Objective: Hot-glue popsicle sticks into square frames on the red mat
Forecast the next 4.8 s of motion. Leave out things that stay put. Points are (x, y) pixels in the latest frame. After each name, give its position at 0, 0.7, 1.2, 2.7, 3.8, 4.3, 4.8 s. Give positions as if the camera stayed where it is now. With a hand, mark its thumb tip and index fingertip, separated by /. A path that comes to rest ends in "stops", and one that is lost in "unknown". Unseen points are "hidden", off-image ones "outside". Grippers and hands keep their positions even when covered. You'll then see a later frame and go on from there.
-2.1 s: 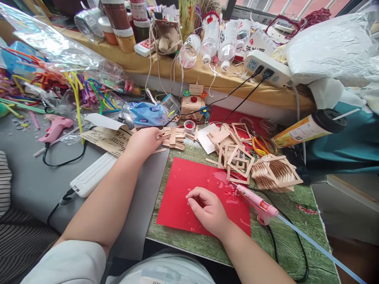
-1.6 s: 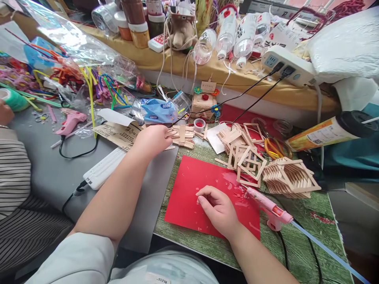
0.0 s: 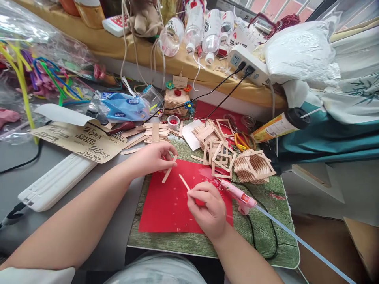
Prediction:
wooden popsicle stick: hidden hidden hidden hidden (169, 178) (164, 189) (164, 189)
wooden popsicle stick: (169, 169) (174, 175) (174, 175) (174, 175) (174, 175) (184, 178) (188, 176)
wooden popsicle stick: hidden hidden hidden hidden (182, 168) (178, 186) (178, 186)
wooden popsicle stick: (186, 185) (180, 178) (179, 178) (191, 184) (191, 184) hidden hidden
left hand: (178, 164)/(175, 159) (136, 152)/(134, 151) (159, 153)/(158, 157) (186, 121)/(182, 123) (181, 164)/(173, 167) (145, 157)/(137, 160) (156, 175)/(158, 172)
right hand: (191, 197)/(187, 195) (172, 202)/(164, 194) (174, 200)/(165, 196) (173, 201)/(169, 199) (176, 198)/(171, 197) (186, 191)/(182, 188) (182, 192)/(176, 183)

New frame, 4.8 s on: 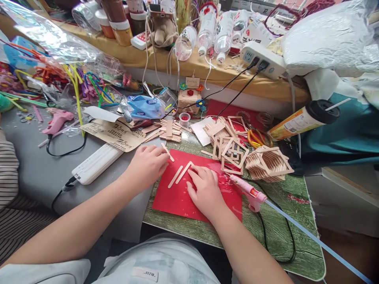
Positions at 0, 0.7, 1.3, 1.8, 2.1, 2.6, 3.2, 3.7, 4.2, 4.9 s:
pink hot glue gun: (249, 192) (249, 192) (249, 192) (249, 192) (249, 192) (249, 192) (249, 191) (218, 171) (208, 171) (208, 171)
wooden popsicle stick: (175, 177) (182, 170) (181, 171) (180, 163) (185, 163) (185, 163) (188, 168) (186, 170) stops
wooden popsicle stick: (197, 168) (198, 167) (198, 165) (192, 174) (195, 193) (200, 200) stops
wooden popsicle stick: (184, 173) (184, 173) (184, 173) (187, 173) (186, 188) (191, 194) stops
wooden popsicle stick: hidden hidden hidden hidden (212, 191) (210, 201) stops
left hand: (168, 163)/(170, 162) (177, 184)/(184, 179) (180, 175)/(179, 178) (180, 169)/(181, 170) (180, 169)/(185, 168) (181, 168)/(185, 168) (181, 174)/(190, 173) (178, 173)/(187, 174) (177, 175)/(187, 175) (178, 176)/(181, 179)
right hand: (191, 181)/(186, 172) (196, 177)/(192, 174) (202, 170)/(197, 158) (189, 179)/(188, 174) (192, 193)/(188, 192) (222, 214)/(219, 210) (243, 193)/(244, 191) (208, 175)/(211, 174) (200, 173)/(207, 179) (199, 172)/(206, 178)

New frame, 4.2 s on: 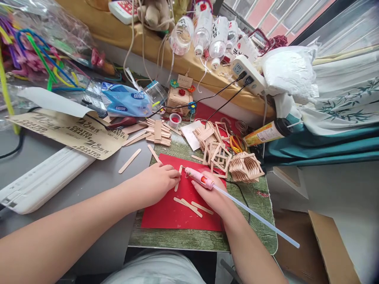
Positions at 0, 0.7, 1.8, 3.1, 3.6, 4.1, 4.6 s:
pink hot glue gun: (200, 178) (200, 178) hidden (201, 194) stops
left hand: (169, 184)/(179, 183) (170, 186)/(173, 188) (169, 188)/(173, 189) (172, 185)/(179, 180) stops

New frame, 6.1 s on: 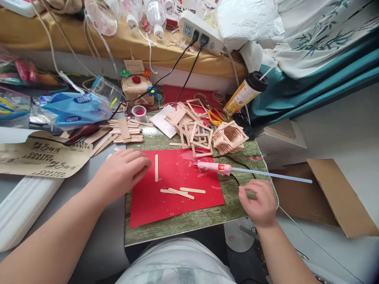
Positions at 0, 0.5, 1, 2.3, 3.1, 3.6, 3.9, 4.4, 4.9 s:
wooden popsicle stick: (157, 168) (157, 168) (153, 170) (149, 174) stops
wooden popsicle stick: (182, 193) (179, 193) (173, 181) (162, 161) stops
left hand: (147, 167)/(149, 167) (146, 167)/(149, 165) (150, 177)/(154, 180) (147, 172)/(149, 176) (149, 172)/(148, 178) (149, 171)/(148, 177) (148, 172)/(147, 179) (148, 172)/(147, 179) (143, 173)/(148, 177)
right hand: (238, 187)/(241, 187) (178, 198)/(175, 193) (167, 182)/(163, 182) (158, 161)/(149, 161) stops

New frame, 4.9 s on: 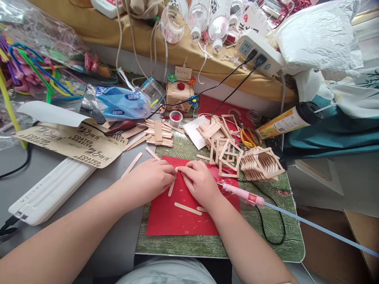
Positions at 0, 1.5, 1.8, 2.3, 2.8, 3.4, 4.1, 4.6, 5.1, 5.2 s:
left hand: (169, 180)/(172, 185) (180, 173)/(177, 173) (179, 171)/(176, 177) (180, 173)/(176, 178) (176, 166)/(172, 168) (174, 183)/(175, 186) (168, 186)/(174, 189) stops
right hand: (184, 173)/(176, 170) (189, 172)/(184, 171) (185, 175)/(182, 170) (184, 178)/(179, 175) (186, 174)/(183, 172) (184, 172)/(182, 172) (183, 171)/(178, 168) (182, 170)/(178, 168) (183, 170)/(178, 168) (188, 172)/(183, 167)

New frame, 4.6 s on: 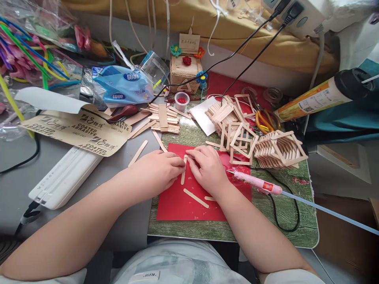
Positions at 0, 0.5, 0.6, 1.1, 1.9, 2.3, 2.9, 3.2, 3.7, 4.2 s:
wooden popsicle stick: (196, 198) (196, 198) (196, 198) (196, 201) (194, 197) (194, 191) (208, 184) (208, 184) (207, 184) (200, 188)
left hand: (175, 175)/(181, 177) (176, 175)/(182, 177) (176, 174)/(183, 176) (179, 166)/(183, 166) (180, 169)/(181, 173) (180, 169)/(183, 172) (182, 170)/(183, 171) (182, 168)/(185, 170) (183, 168)/(184, 170) (183, 167)/(181, 169)
right hand: (190, 157)/(185, 155) (191, 157)/(186, 155) (197, 159)/(191, 154) (199, 210)/(203, 217) (192, 199)/(190, 202) (194, 196)/(191, 199) (229, 203)/(227, 198) (231, 204)/(228, 198) (202, 186)/(199, 184) (194, 189)/(191, 187)

